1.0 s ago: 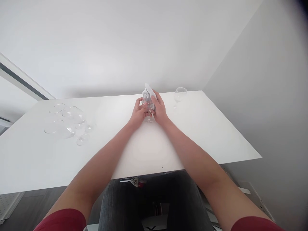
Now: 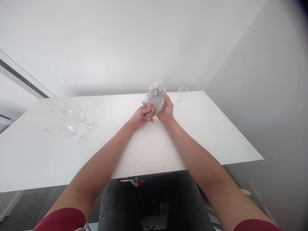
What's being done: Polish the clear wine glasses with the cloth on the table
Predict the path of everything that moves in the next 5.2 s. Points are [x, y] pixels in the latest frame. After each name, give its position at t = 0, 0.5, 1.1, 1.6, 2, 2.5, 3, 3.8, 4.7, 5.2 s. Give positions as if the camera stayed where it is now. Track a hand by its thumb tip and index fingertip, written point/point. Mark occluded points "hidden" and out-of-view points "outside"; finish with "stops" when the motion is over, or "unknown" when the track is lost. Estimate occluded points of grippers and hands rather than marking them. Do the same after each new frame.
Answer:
right hand: [165, 90]/[154, 94] [160, 93]/[155, 90] [164, 91]/[155, 92] [162, 91]/[151, 94] [157, 93]/[147, 96] [161, 92]/[153, 94] [154, 94]/[148, 96] [164, 90]/[149, 95] [157, 93]/[150, 97] [165, 90]/[153, 95]

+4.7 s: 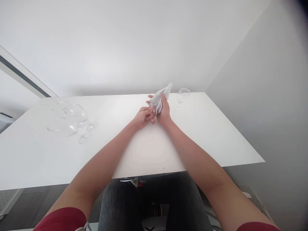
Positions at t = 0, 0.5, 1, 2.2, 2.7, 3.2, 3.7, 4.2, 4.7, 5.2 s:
light grey polishing cloth: [159, 98] [161, 100] hidden [145, 112] [158, 97] [161, 103] [157, 105] [152, 111] [149, 108] hidden
clear wine glass: [154, 105] [156, 105] [143, 97] [138, 104] [132, 101] [144, 101] [144, 99] [142, 99] [137, 97] [145, 100]
left hand: [155, 106]/[152, 114] [157, 107]/[154, 116] [148, 104]/[148, 109] [139, 95]/[145, 99] [129, 94]/[131, 95] [146, 100]/[145, 97] [144, 98]/[145, 94] [153, 104]/[149, 98] [144, 101]/[140, 99] [151, 106]/[148, 101]
right hand: [158, 93]/[151, 97] [166, 90]/[154, 95] unknown

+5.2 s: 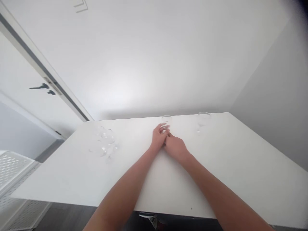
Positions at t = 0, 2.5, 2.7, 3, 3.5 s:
light grey polishing cloth: hidden [156, 130] [162, 130] [165, 128] [158, 127]
clear wine glass: [166, 124] [185, 121] stops
clear wine glass: [109, 137] [154, 125] [154, 125] [153, 127] [151, 125]
right hand: [168, 143]/[165, 140] [158, 131]/[154, 128] [161, 126]/[160, 122] [166, 125]/[167, 121] [158, 133]/[159, 123]

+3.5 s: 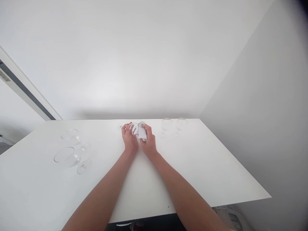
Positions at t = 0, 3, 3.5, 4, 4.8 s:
light grey polishing cloth: [141, 131] [145, 127] [139, 126] [138, 125] [148, 125]
clear wine glass: [134, 129] [142, 130] [137, 127] [135, 124] [149, 127]
right hand: [141, 137]/[142, 126] [145, 132]/[136, 128] [143, 135]/[134, 132] [140, 130]/[145, 117] [150, 120]/[146, 126]

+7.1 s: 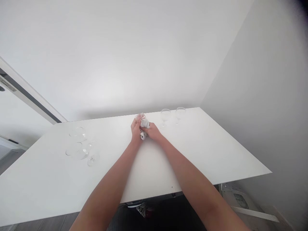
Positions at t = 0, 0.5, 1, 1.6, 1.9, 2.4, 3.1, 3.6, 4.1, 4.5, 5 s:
light grey polishing cloth: [144, 126] [143, 126] [149, 124] [142, 124] [146, 127] [144, 124] [143, 126] [144, 133] [157, 148] [183, 142] [166, 149]
clear wine glass: [141, 121] [135, 121] [137, 120] [135, 121] [137, 121] [140, 120] [138, 121] [143, 121] [159, 130] [188, 125] [188, 126]
left hand: [139, 116]/[142, 115] [129, 118]/[133, 118] [131, 117]/[136, 116] [129, 118]/[136, 116] [131, 117]/[137, 116] [134, 116]/[141, 115] [135, 116]/[138, 115] [146, 119]/[141, 113] [138, 118]/[145, 118] [139, 117]/[142, 129] [147, 119]/[143, 131]
right hand: [140, 126]/[143, 128] [143, 126]/[142, 125] [146, 121]/[146, 123] [144, 125]/[143, 123] [146, 124]/[147, 126] [141, 121]/[142, 122] [142, 124]/[142, 123] [145, 134]/[141, 134] [160, 154]/[156, 137] [186, 146]/[181, 132] [169, 152]/[168, 148]

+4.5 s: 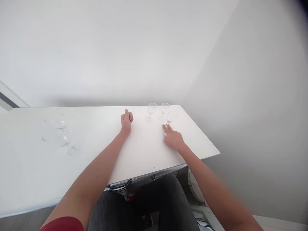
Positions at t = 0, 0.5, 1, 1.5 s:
light grey polishing cloth: [165, 133] [150, 139] [147, 138] [146, 137]
left hand: [127, 108]/[129, 120] [135, 110]/[130, 122] [140, 115]/[133, 125] [141, 135]/[130, 144]
right hand: [167, 136]/[164, 125] [152, 141]/[152, 138] [148, 139]/[149, 137] [147, 139]/[148, 136]

